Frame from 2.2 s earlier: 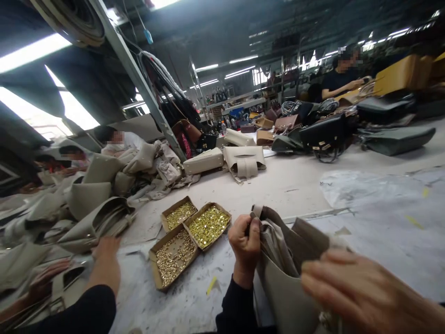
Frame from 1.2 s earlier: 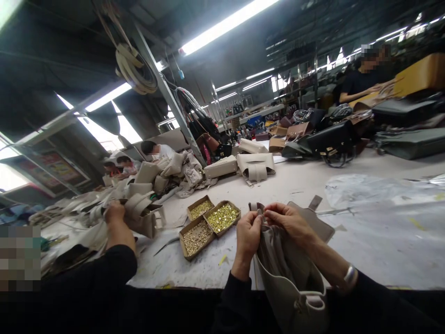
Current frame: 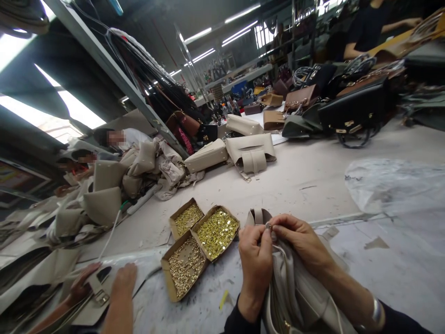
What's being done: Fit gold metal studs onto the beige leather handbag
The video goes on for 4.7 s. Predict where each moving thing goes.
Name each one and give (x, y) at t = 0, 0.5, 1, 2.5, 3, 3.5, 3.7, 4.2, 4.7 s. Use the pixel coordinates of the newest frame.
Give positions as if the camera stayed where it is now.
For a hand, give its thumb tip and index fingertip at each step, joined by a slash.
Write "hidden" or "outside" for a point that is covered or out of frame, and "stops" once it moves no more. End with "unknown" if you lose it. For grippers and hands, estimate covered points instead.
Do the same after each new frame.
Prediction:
beige leather handbag: (296, 283) (301, 294) (302, 296) (300, 301) (298, 299) (294, 298) (296, 300) stops
left hand: (266, 230)/(273, 235) (269, 233)/(275, 236) (269, 234)/(277, 235) (250, 231)/(254, 207) (259, 225)/(260, 211) (248, 207)/(249, 222) (254, 226)/(257, 218) (248, 226)/(252, 224) (250, 231)/(254, 233)
right hand: (272, 228)/(272, 227) (273, 232)/(272, 231) (274, 234)/(273, 231) (272, 239)/(273, 241) stops

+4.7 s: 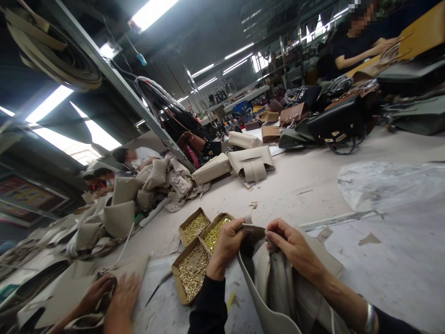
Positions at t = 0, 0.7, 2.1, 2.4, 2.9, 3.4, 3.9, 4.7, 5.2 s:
beige leather handbag: (289, 286) (287, 286) (292, 287) (294, 289) (293, 294) (299, 298) (299, 300) (299, 304) (302, 306)
left hand: (250, 229)/(254, 231) (251, 234)/(250, 236) (251, 222)/(250, 230) (249, 224)/(250, 232) (242, 226)/(245, 232) (250, 231)/(252, 237) (250, 234)/(252, 239) (248, 236)/(251, 245) (249, 238)/(250, 247)
right hand: (267, 231)/(268, 235) (267, 230)/(268, 235) (267, 225)/(270, 229) (249, 231)/(251, 233) (246, 229)/(251, 231) (254, 246)/(264, 244) (259, 245)/(264, 247) (256, 243)/(263, 250) (261, 246)/(266, 251)

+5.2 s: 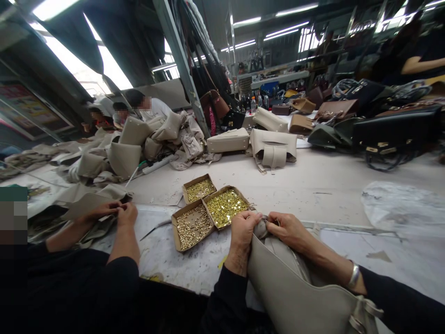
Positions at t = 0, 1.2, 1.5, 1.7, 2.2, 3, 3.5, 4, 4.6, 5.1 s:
right hand: (270, 226)/(272, 231) (265, 236)/(266, 243) (262, 242)/(264, 246) (263, 238)/(265, 244) (267, 237)/(267, 242) (266, 244)/(261, 243) (271, 236)/(266, 238) (271, 233)/(267, 236) stops

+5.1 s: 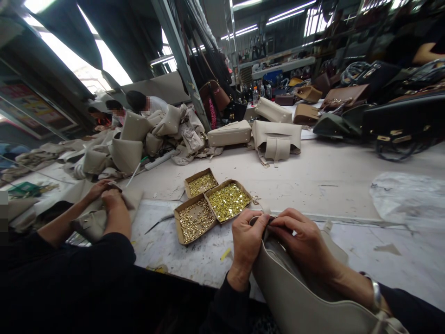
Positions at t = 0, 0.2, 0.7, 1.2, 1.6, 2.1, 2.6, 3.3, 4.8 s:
beige leather handbag: (305, 289) (305, 289) (304, 289) (306, 290) (307, 291) (306, 289) (308, 289) (311, 290) (300, 280)
left hand: (266, 214)/(268, 220) (267, 214)/(267, 219) (267, 214)/(268, 220) (266, 214)/(267, 221) (267, 216)/(269, 222) (267, 230)/(267, 217) (267, 223)/(270, 217) (260, 219)/(263, 213) (259, 216)/(259, 210)
right hand: (273, 226)/(270, 228) (273, 226)/(271, 228) (273, 225)/(271, 228) (273, 223)/(277, 220) (273, 225)/(272, 214) (275, 222)/(272, 216) (275, 217)/(272, 215) (277, 216)/(273, 216) (269, 216)/(263, 208)

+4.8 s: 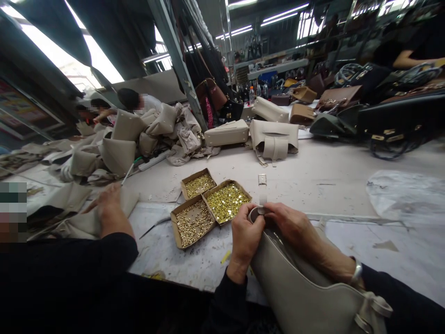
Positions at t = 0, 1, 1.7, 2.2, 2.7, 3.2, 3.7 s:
beige leather handbag: (305, 283) (309, 285) (285, 264) (281, 256) (265, 254) (265, 254) (271, 267)
left hand: (261, 217)/(260, 211) (260, 218)/(257, 210) (264, 224)/(266, 216) (262, 232)/(260, 223) (258, 241)/(255, 234) (258, 240)/(257, 233) (243, 234)/(242, 229)
right hand: (270, 217)/(264, 208) (267, 209)/(265, 212) (283, 212)/(268, 212) (234, 207)/(234, 206) (200, 227)/(199, 231) (200, 222)/(201, 227) (207, 203)/(215, 200)

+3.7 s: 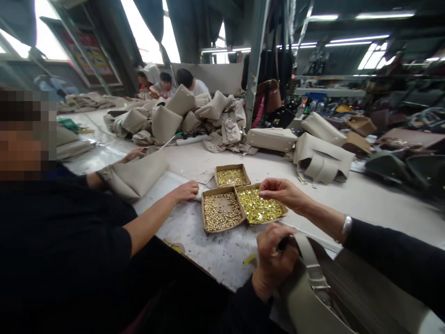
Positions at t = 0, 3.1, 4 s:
beige leather handbag: (334, 292) outside outside
left hand: (294, 243)/(296, 236) (370, 277)/(345, 263) (362, 270)/(333, 261)
right hand: (257, 195)/(261, 196) (395, 270)/(383, 280) (371, 264)/(385, 286)

